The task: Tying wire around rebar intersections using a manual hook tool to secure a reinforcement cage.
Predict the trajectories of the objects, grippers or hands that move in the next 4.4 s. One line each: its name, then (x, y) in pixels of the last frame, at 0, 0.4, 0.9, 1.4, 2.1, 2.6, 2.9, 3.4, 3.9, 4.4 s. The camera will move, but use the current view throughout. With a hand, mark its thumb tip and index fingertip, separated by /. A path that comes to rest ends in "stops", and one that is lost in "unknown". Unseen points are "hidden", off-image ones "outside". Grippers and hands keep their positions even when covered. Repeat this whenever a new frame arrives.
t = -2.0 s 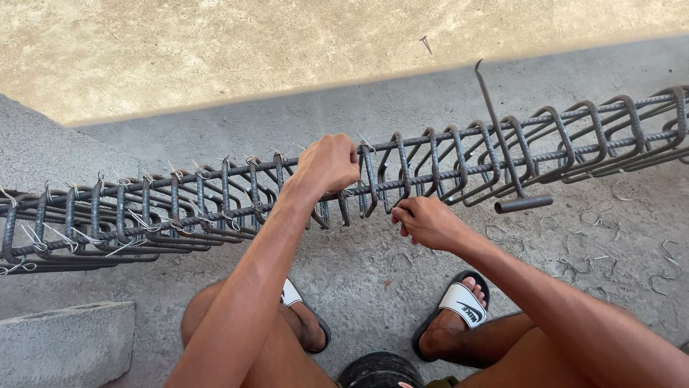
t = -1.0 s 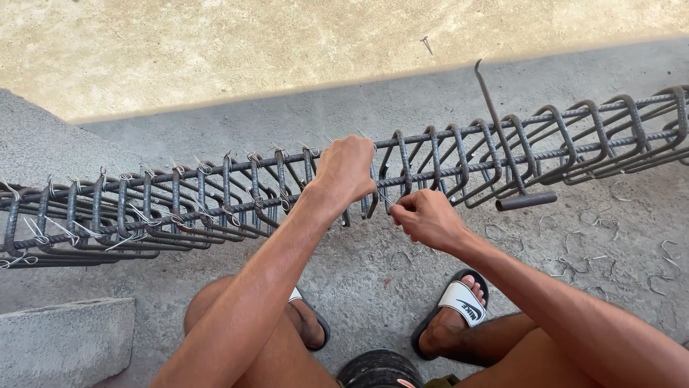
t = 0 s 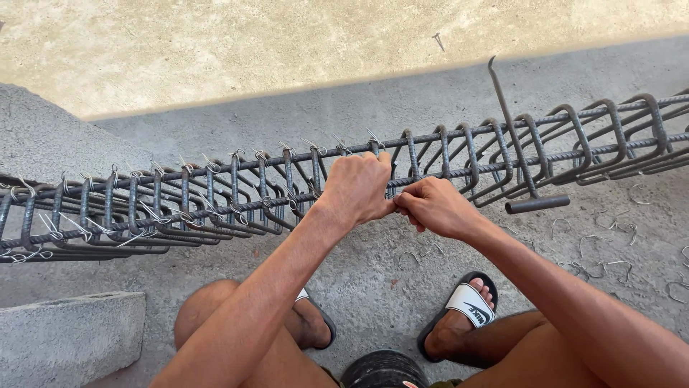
T-handled metal tying hook: (516, 141) (516, 141) (516, 141) (516, 141) (512, 138) (525, 282) (451, 292) (444, 271) (442, 275) (427, 290)
left hand: (404, 196)/(372, 168) (402, 191)/(377, 168) (387, 186)/(389, 156) (381, 182)/(394, 142) (375, 183)/(374, 186) (384, 180)/(386, 181) (387, 180)/(388, 181) (390, 183)/(391, 179) (396, 181)/(387, 176) (392, 176)/(386, 172)
right hand: (401, 205)/(405, 222) (403, 197)/(406, 219) (405, 183)/(409, 215) (453, 150)/(461, 169) (525, 169)/(527, 149) (598, 315)/(561, 280) (511, 312)/(484, 289) (503, 295)/(479, 269) (497, 309)/(480, 279) (462, 341)/(459, 289)

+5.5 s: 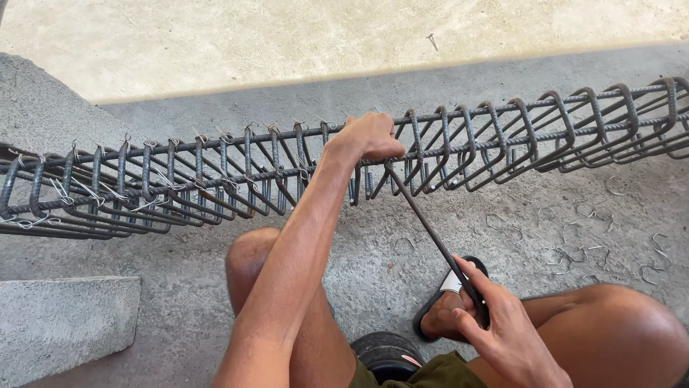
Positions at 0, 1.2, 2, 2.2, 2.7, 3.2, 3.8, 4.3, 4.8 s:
T-handled metal tying hook: (435, 237) (429, 226) (417, 231) (413, 232) (415, 229) (418, 227) (414, 230) stops
left hand: (387, 150)/(385, 148) (387, 146)/(381, 151) (380, 139)/(384, 144) (377, 142)/(382, 145) (379, 145)/(375, 152) (375, 145)/(374, 139) (374, 146)/(376, 146) (373, 154)/(375, 146) (370, 157)/(374, 154)
right hand: (463, 316)/(452, 264) (463, 266)/(448, 271) (446, 281)/(431, 283) (438, 286)/(422, 285) (430, 283)/(423, 297) (437, 272)/(441, 296) (431, 273)/(433, 294) stops

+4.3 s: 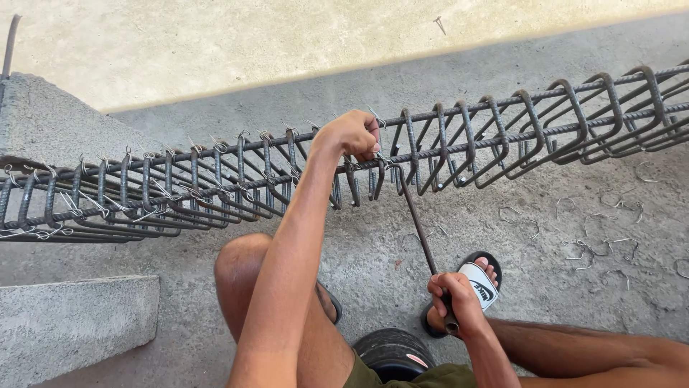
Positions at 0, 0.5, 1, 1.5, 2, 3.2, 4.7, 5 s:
T-handled metal tying hook: (421, 233) (420, 231) (420, 234) (434, 229) (419, 157) (404, 141) (508, 58) (642, 102)
left hand: (374, 151)/(376, 143) (370, 156)/(375, 152) (371, 152)/(373, 157) (383, 149)/(379, 154) (319, 126)/(315, 138) (312, 128)/(302, 141) (335, 131)/(321, 149) (377, 223)/(360, 233)
right hand: (439, 277)/(440, 295) (440, 275)/(437, 294) (438, 275)/(438, 295) (444, 275)/(441, 292) (434, 198)/(429, 178) (419, 168)/(409, 148) (512, 99)/(499, 96) (638, 52)/(631, 47)

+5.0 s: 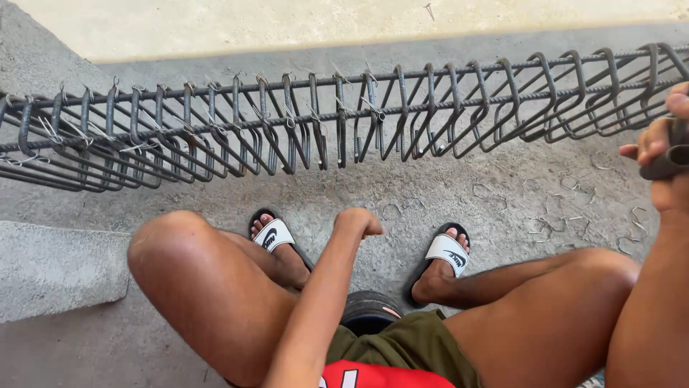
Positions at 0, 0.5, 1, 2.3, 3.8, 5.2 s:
T-handled metal tying hook: (676, 151) (652, 137) (599, 148) (518, 191) (465, 189) (444, 180)
left hand: (384, 231)/(365, 239) (355, 317)/(336, 338) (381, 320)/(362, 338) (396, 265)/(397, 265) (440, 289)/(446, 281) (386, 270)/(402, 248)
right hand: (682, 102)/(673, 94) (636, 198)/(628, 201) (596, 190)/(585, 193) (541, 237)/(537, 244) (487, 225)/(489, 225) (461, 213)/(452, 216)

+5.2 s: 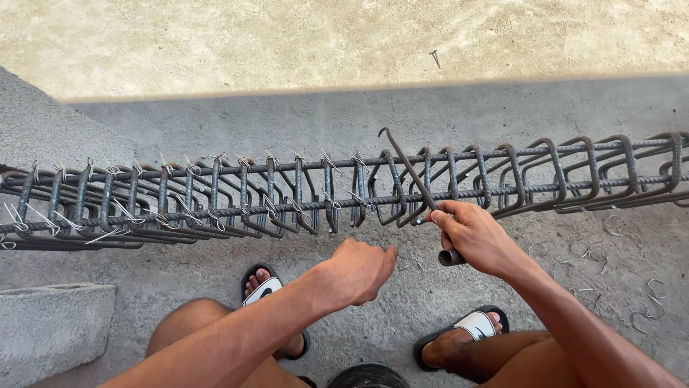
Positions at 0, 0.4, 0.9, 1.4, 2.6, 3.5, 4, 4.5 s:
T-handled metal tying hook: (420, 185) (430, 183) (411, 204) (408, 200) (413, 204) (400, 214) stops
left hand: (366, 276)/(382, 255) (366, 293)/(368, 274) (347, 291)/(346, 291) stops
right hand: (437, 218)/(429, 221) (439, 220)/(428, 230) (416, 243)/(407, 249) (411, 238)/(400, 245) (411, 246)/(402, 251) (409, 246)/(410, 247) stops

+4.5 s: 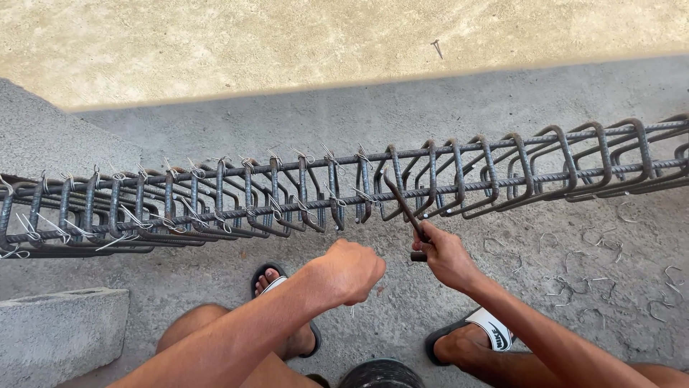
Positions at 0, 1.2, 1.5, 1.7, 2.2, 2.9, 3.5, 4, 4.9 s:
T-handled metal tying hook: (407, 210) (407, 213) (407, 214) (408, 212) (407, 209) (513, 132) (496, 151) (504, 155) (504, 155)
thin bent tie wire: hidden hidden hidden hidden hidden hidden (394, 178) (418, 183) (426, 234)
left hand: (353, 289)/(352, 286) (353, 285)/(352, 283) (353, 285)/(352, 283) (354, 283)/(353, 283) (354, 284)/(353, 283) (403, 238)/(412, 234) (384, 175)/(388, 166) (398, 172)/(399, 163) (416, 220)/(402, 249)
right hand: (416, 244)/(416, 244) (396, 248)/(397, 242) (396, 250)/(396, 243) (396, 247)/(397, 240) (403, 243)/(402, 237) (520, 171)/(528, 160) (502, 177)/(510, 151) (437, 190)/(410, 205) (436, 230)/(417, 253)

